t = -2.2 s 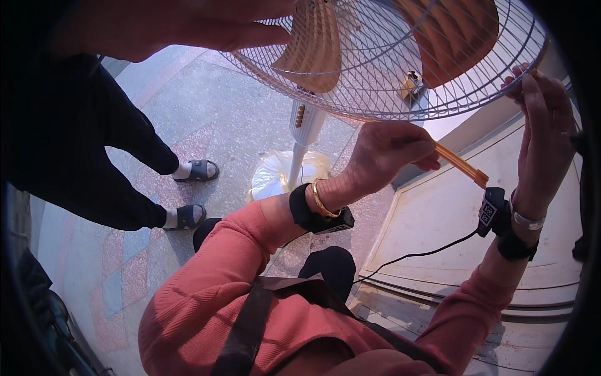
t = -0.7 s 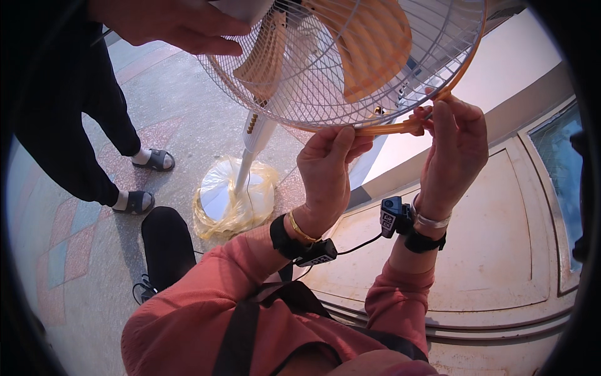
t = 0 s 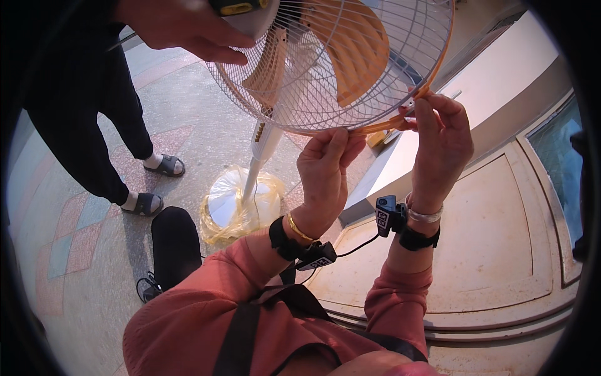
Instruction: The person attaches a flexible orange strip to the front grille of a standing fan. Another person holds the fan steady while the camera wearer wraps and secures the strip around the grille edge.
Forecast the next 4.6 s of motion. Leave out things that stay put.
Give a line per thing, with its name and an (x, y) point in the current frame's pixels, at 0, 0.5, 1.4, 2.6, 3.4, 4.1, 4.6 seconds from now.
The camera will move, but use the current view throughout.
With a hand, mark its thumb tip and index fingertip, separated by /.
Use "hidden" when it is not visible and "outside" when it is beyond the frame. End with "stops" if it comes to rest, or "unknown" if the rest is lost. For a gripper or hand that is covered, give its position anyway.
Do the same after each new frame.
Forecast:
flexible orange rim strip: (387, 125) (380, 120) (384, 126) (418, 93) (418, 94) (412, 97) (411, 102)
left hand: (339, 134)/(343, 131) (343, 131)/(345, 127) (342, 140)/(346, 134) (383, 138)/(388, 132) stops
right hand: (419, 100)/(425, 95) (421, 94)/(425, 90) (425, 101)/(427, 98) (419, 106)/(420, 101) (416, 109)/(420, 102) (406, 114)/(412, 108) (404, 118)/(411, 110)

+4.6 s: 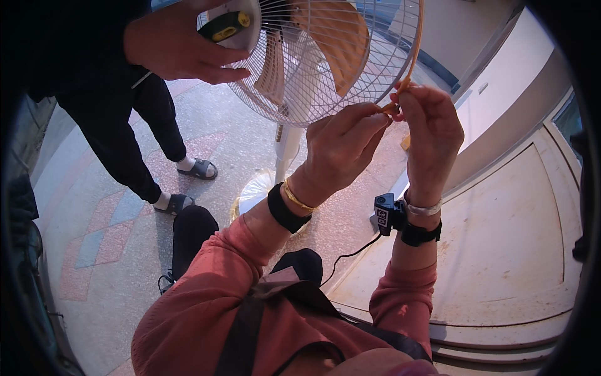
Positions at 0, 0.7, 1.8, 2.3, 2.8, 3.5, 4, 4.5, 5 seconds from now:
left hand: (383, 124)/(384, 117) (383, 118)/(382, 112) (382, 118)/(381, 111) (381, 117)/(380, 110) (379, 116)/(378, 110) stops

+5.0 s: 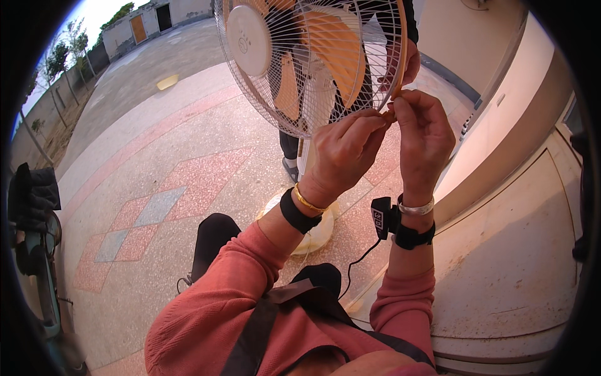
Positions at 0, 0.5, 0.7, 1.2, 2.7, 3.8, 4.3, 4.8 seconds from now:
left hand: (384, 124)/(380, 123) (382, 125)/(379, 124) (385, 125)/(379, 123) (385, 128)/(383, 123) (384, 125)/(371, 125) (388, 119)/(371, 125) (394, 116)/(378, 123) (395, 116)/(384, 119)

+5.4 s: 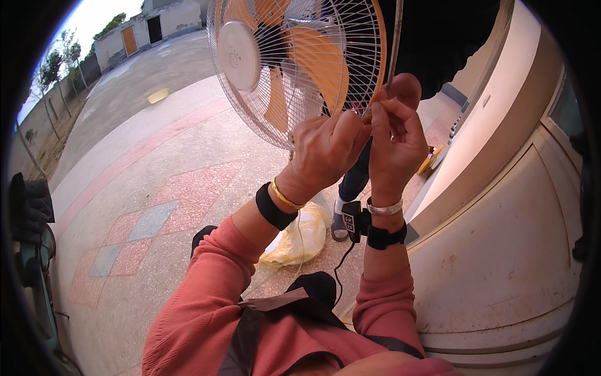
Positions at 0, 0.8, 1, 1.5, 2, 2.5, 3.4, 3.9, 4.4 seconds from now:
right hand: (375, 107)/(383, 105) (375, 107)/(396, 105) (374, 105)/(401, 105) (372, 107)/(400, 109) (375, 107)/(402, 111) (374, 108)/(401, 110) (375, 111)/(400, 113) stops

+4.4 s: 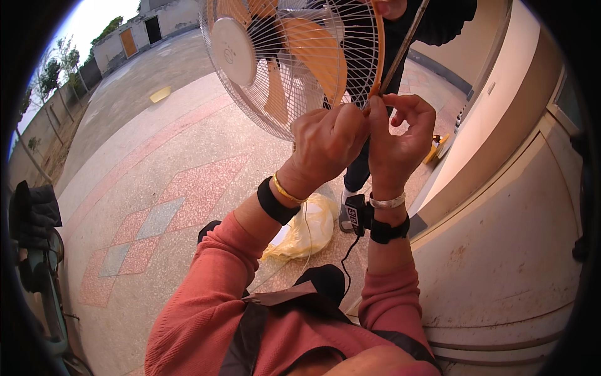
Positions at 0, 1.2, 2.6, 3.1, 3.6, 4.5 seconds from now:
right hand: (370, 98)/(398, 100) (371, 100)/(398, 102) (374, 98)/(400, 101) (370, 98)/(395, 99) (388, 108)/(392, 103) (369, 115)/(373, 106)

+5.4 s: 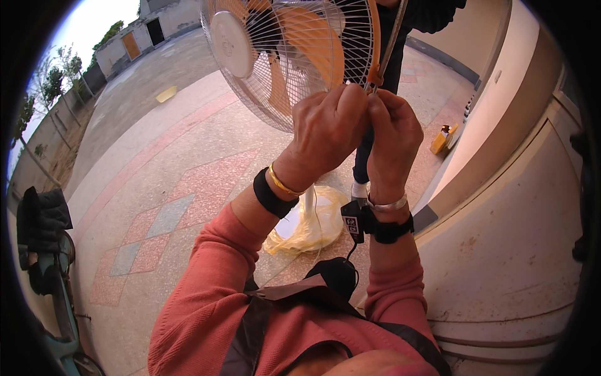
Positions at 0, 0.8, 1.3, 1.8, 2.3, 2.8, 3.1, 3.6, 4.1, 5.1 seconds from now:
flexible orange rim strip: (375, 70) (369, 71) (371, 67) (365, 65) (365, 67) (361, 63) (358, 63) stops
left hand: (368, 104)/(354, 111) (367, 99)/(350, 105) (365, 98)/(350, 97) (358, 98)/(345, 102) (361, 102)/(346, 107) (358, 101)/(344, 108) (356, 100)/(338, 109) (354, 103)/(339, 108) (350, 98)/(338, 101) (351, 100)/(341, 102)
right hand: (373, 100)/(376, 92) (364, 103)/(371, 95) (364, 98)/(372, 91) (363, 94)/(371, 91) (364, 95)/(370, 90) (363, 92)/(370, 88) stops

